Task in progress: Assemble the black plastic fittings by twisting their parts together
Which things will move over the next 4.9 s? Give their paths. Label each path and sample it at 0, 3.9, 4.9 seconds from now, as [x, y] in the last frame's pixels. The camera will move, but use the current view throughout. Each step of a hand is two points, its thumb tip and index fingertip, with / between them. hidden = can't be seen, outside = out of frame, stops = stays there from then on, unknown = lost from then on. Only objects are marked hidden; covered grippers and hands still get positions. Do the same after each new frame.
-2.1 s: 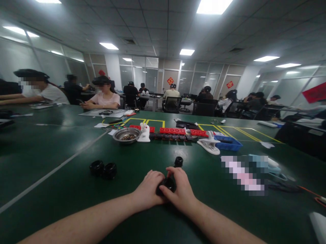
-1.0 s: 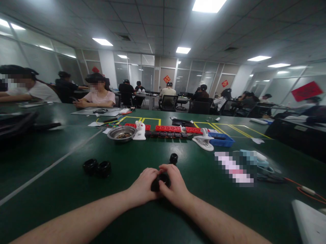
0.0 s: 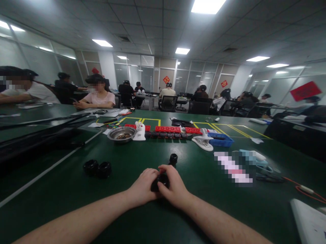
right hand: [162, 184]/[159, 170] [165, 171]/[169, 153] [159, 186]/[162, 168]

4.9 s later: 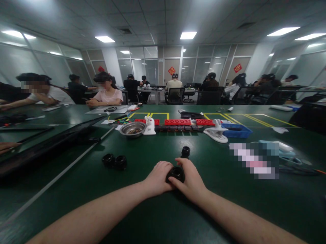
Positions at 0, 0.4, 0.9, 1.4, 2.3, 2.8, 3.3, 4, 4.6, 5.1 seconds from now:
right hand: [174, 178]/[175, 160] [173, 178]/[174, 160] [175, 177]/[174, 161] [176, 179]/[173, 163] [177, 179]/[174, 162] [178, 179]/[174, 161] [177, 179]/[174, 161] [177, 172]/[177, 161] [181, 171]/[177, 161] [179, 175]/[176, 160]

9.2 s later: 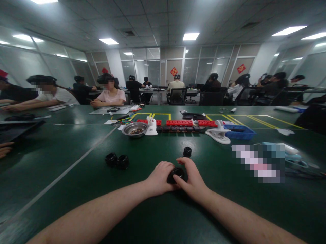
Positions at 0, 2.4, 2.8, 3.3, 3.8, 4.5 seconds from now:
right hand: [177, 175]/[177, 161] [173, 171]/[175, 154] [176, 179]/[174, 172] [174, 176]/[171, 165] [179, 179]/[173, 168] [177, 176]/[178, 162]

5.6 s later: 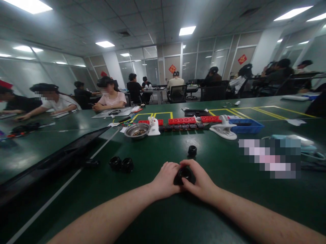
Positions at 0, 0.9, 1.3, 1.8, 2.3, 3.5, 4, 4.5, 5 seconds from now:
right hand: [186, 178]/[181, 165] [185, 176]/[182, 163] [183, 176]/[182, 161] [184, 175]/[184, 157] [186, 179]/[181, 161] stops

